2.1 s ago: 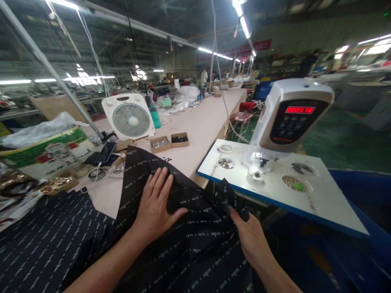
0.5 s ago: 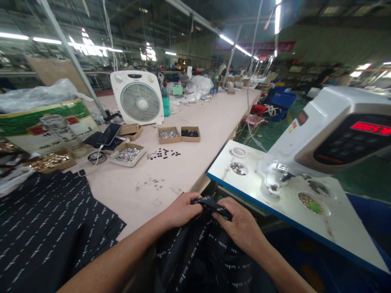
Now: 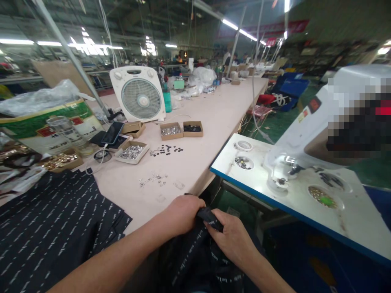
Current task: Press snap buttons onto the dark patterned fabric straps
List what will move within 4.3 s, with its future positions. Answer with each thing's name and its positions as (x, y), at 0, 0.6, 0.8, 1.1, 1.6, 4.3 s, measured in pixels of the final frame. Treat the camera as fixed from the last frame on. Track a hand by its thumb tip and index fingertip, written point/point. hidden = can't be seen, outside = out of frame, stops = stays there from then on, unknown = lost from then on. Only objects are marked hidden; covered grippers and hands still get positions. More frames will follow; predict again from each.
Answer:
dark patterned fabric piece: (195, 256) (214, 263) (212, 257) (202, 248) (200, 252) hidden
left hand: (196, 216)/(202, 218) (218, 228)/(217, 239) (216, 221)/(216, 234) (212, 213)/(211, 226) (211, 211)/(214, 225) (218, 250)/(214, 246)
right hand: (209, 222)/(211, 229) (220, 223)/(232, 246) (218, 227)/(226, 240) (218, 238)/(217, 238) (210, 226)/(211, 229) (194, 164)/(194, 167)

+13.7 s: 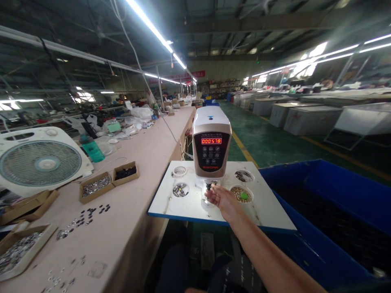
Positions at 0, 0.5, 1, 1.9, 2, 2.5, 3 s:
dark patterned fabric piece: hidden (210, 261) (207, 245) (213, 227) stops
right hand: (211, 186)/(212, 189) (210, 250)/(208, 217) (212, 212)/(213, 217) (212, 190)/(213, 197) (211, 191)/(212, 196) stops

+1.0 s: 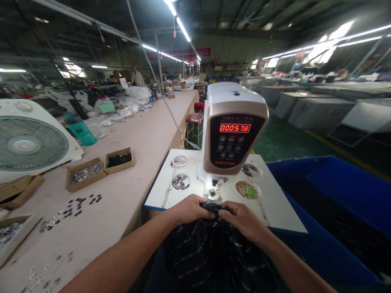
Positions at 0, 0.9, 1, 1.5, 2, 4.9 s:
dark patterned fabric piece: (211, 248) (216, 225) (217, 225) (216, 222) (216, 223) hidden
left hand: (214, 219)/(211, 218) (214, 191)/(210, 193) (213, 191)/(209, 194) (206, 191)/(203, 187) (206, 191)/(203, 187) unknown
right hand: (218, 211)/(218, 215) (217, 185)/(217, 192) (216, 185)/(216, 191) (213, 187)/(215, 194) (213, 186)/(215, 194) (374, 244)/(380, 257)

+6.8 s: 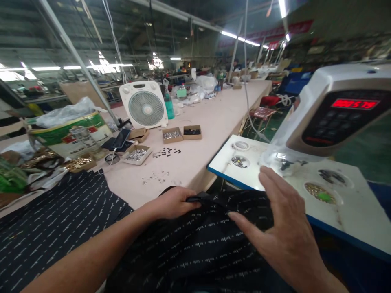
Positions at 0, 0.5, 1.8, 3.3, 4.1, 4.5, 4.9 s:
dark patterned fabric piece: (205, 244) (201, 253) (189, 224) hidden (210, 234) (212, 254) (212, 257)
small black snap button: hidden hidden hidden (177, 153) (215, 246) (214, 257) (216, 260)
left hand: (200, 204)/(198, 210) (193, 235)/(191, 232) (189, 211)/(195, 211) (204, 232)/(196, 228) (198, 254)/(211, 254) (202, 268)/(212, 265) (199, 267)/(210, 266)
right hand: (233, 208)/(250, 173) (208, 224)/(206, 226) (199, 202)/(198, 202) (180, 153)/(179, 156) (218, 248)/(216, 243) (220, 260)/(217, 244) (223, 264)/(219, 251)

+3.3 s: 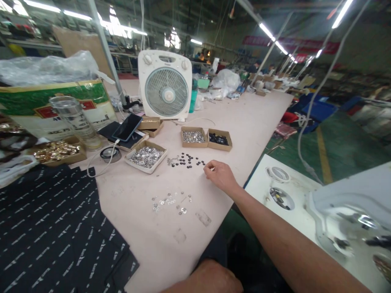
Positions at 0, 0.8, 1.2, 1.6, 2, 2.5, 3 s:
small black snap button: (204, 168) outside outside outside hidden hidden hidden
right hand: (208, 170)/(206, 173) outside outside outside outside outside outside

